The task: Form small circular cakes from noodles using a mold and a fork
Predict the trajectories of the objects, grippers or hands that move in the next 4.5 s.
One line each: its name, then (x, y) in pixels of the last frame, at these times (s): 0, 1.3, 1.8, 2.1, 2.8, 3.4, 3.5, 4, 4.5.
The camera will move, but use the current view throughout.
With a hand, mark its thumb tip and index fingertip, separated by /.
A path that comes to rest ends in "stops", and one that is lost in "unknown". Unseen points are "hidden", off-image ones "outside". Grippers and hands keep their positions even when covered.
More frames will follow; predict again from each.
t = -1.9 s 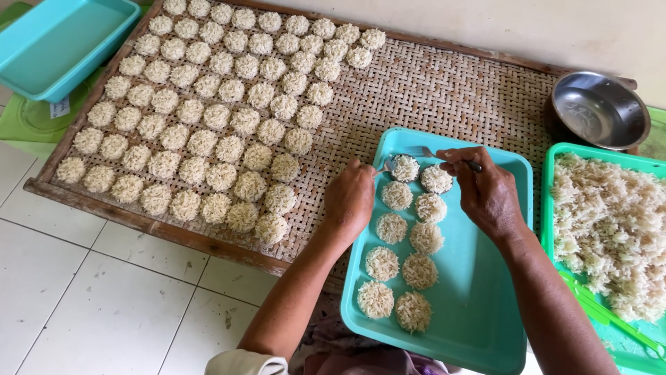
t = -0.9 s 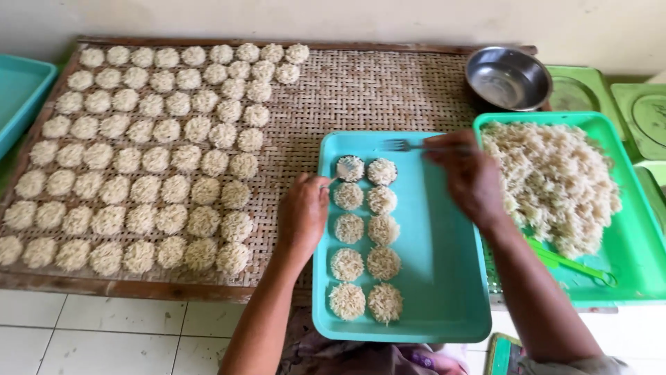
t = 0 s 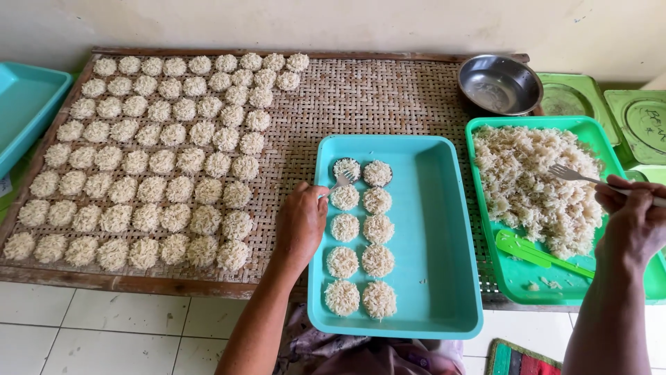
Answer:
large metal fork: (604, 184) hidden (384, 153) (377, 153) (381, 152) (387, 149) (383, 151) (387, 153) (388, 162)
small metal fork: (332, 189) (316, 177) (327, 175) (329, 178) (320, 179) (328, 178) (328, 177) (331, 179) (327, 186)
left hand: (324, 200)/(323, 194) (307, 190)/(309, 182) (316, 186)/(320, 179) (322, 189)/(324, 182) (310, 190)/(313, 183) (321, 188)/(322, 181) (320, 189)/(322, 182) (322, 189)/(324, 183) (316, 197)/(320, 188)

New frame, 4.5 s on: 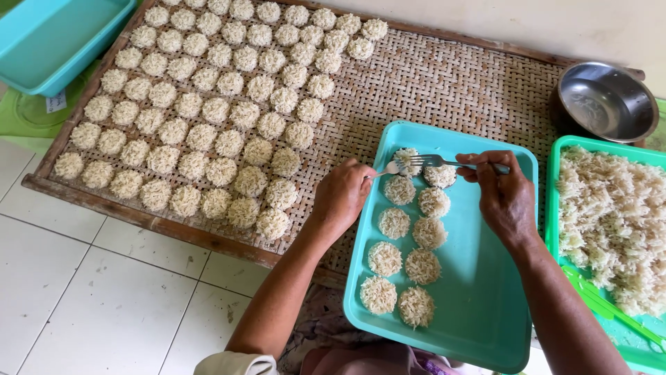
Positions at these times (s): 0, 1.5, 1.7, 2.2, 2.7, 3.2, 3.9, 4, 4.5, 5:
large metal fork: (458, 164) (454, 161) (438, 156) (448, 151) (443, 159) (431, 164) (459, 164) (453, 165) (439, 147) (449, 147)
small metal fork: (379, 174) (374, 169) (376, 171) (377, 168) (380, 165) (375, 166) (374, 167) (377, 168) (379, 159) (385, 162)
left hand: (365, 183)/(370, 175) (362, 179)/(367, 172) (365, 180)/(368, 174) (367, 178)/(370, 172) (366, 174)/(370, 169) (365, 177)/(368, 171) (366, 180)/(368, 176) (368, 180)/(369, 177) (369, 169)/(374, 164) (375, 173)/(378, 166)
right hand: (480, 163)/(471, 164) (474, 163)/(464, 163) (459, 159)/(448, 157) (467, 150)/(455, 151) (465, 160)/(454, 160) (453, 166)/(441, 165) (478, 161)/(475, 161) (476, 161)/(472, 159) (461, 143)/(449, 145) (470, 143)/(459, 144)

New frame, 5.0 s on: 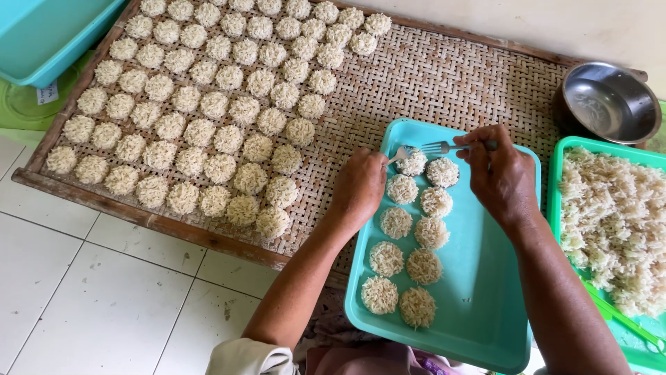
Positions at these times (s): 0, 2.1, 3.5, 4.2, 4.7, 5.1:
large metal fork: (458, 147) (395, 182) (394, 192) (379, 201) (371, 190) (372, 184)
small metal fork: (390, 160) (407, 168) (412, 184) (392, 189) (384, 178) (386, 173)
left hand: (380, 170)/(383, 164) (402, 180)/(403, 182) (401, 194)/(398, 198) (387, 202)/(383, 205) (375, 188)/(374, 192) (376, 183)/(373, 187)
right hand: (479, 143)/(469, 144) (585, 102)/(580, 104) outside (521, 258)/(526, 244) (424, 179)/(404, 148) (417, 175)/(396, 146)

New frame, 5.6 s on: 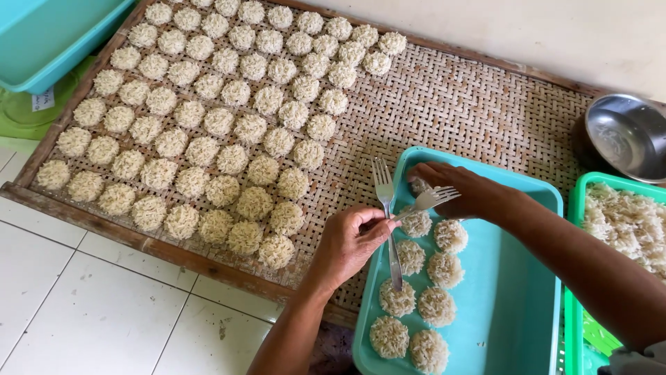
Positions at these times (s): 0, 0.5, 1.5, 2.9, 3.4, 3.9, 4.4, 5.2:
large metal fork: (389, 222) (387, 229) (391, 234) (401, 269) (398, 279) (402, 264) (403, 265) (402, 271)
small metal fork: (404, 213) (404, 220) (409, 226) (421, 262) (417, 271) (420, 256) (422, 257) (420, 263)
metal ring mold: (421, 185) (419, 184) (419, 183) (477, 343) (465, 345) (470, 348) stops
left hand: (392, 225)/(389, 224) (392, 233)/(388, 232) (395, 237)/(392, 235) (407, 280)/(404, 272) (404, 290)/(403, 284) (406, 272)/(400, 268) (407, 269)/(402, 268) (407, 276)/(401, 276)
right hand: (446, 211)/(417, 183) (440, 202)/(410, 174) (433, 200)/(415, 183) (492, 369)/(490, 357) (477, 373)/(481, 352) (444, 202)/(465, 175) (437, 202)/(462, 177) (444, 199)/(472, 174)

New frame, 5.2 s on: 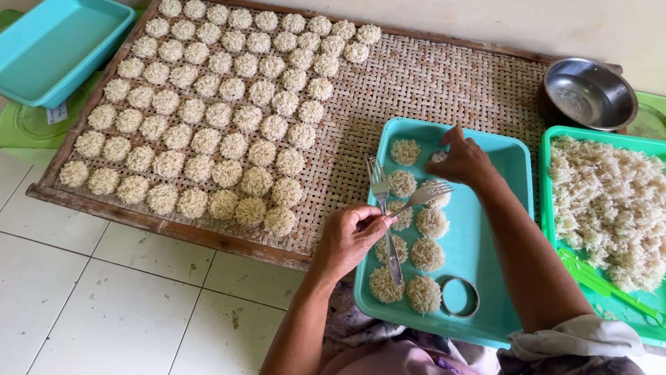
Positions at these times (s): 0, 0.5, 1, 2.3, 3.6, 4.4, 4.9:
large metal fork: (385, 220) (387, 226) (388, 228) (421, 238) (571, 285) (574, 297) (570, 294)
small metal fork: (400, 210) (402, 215) (404, 217) (441, 228) (585, 267) (579, 274) (574, 273)
metal ring mold: (440, 159) (450, 166) (450, 166) (461, 250) stops
green plastic rice paddle: (609, 288) (609, 288) (609, 288) (609, 288) outside outside outside
left hand: (389, 222)/(385, 225) (392, 228)/(387, 232) (394, 229)/(389, 232) (427, 243)/(423, 243) (575, 280)/(567, 288) (572, 283)/(573, 291) (569, 281)/(573, 285)
right hand: (423, 168)/(446, 144) (448, 156)/(464, 141) (433, 171)/(451, 142) (561, 273)/(548, 255) outside outside outside

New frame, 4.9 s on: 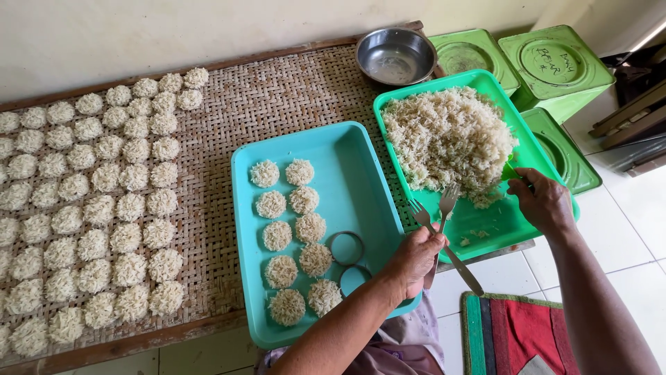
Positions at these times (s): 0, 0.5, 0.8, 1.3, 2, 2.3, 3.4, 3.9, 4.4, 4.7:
large metal fork: (445, 247) (415, 249) (368, 263) (333, 277) (318, 280) (314, 280) (295, 279) (292, 279) (285, 279) (283, 279)
small metal fork: (441, 227) (407, 236) (362, 245) (327, 255) (310, 258) (306, 258) (288, 258) (282, 258) (275, 258) (274, 258)
green plastic rice paddle: (513, 173) (477, 176) (504, 176) (441, 205) stops
small handful of noodles: hidden hidden hidden hidden (484, 174) (485, 178) (512, 196) (476, 204) (423, 251) (357, 296)
left hand: (439, 236)/(445, 237) (410, 242)/(422, 235) (362, 256)/(378, 244) (324, 271)/(344, 255) (306, 273)/(327, 260) (302, 273)/(324, 256) (287, 274)/(305, 255) (281, 274)/(301, 256) (275, 273)/(293, 256) (275, 271)/(289, 257)
right hand: (513, 183)/(516, 173) (492, 185)/(482, 170) (520, 188)/(513, 166) (435, 180)/(426, 156) (483, 189)/(487, 165) (487, 186)/(488, 167) (529, 188)/(521, 187) (482, 220)/(480, 202) (437, 254)/(420, 238) (375, 303)/(351, 293)

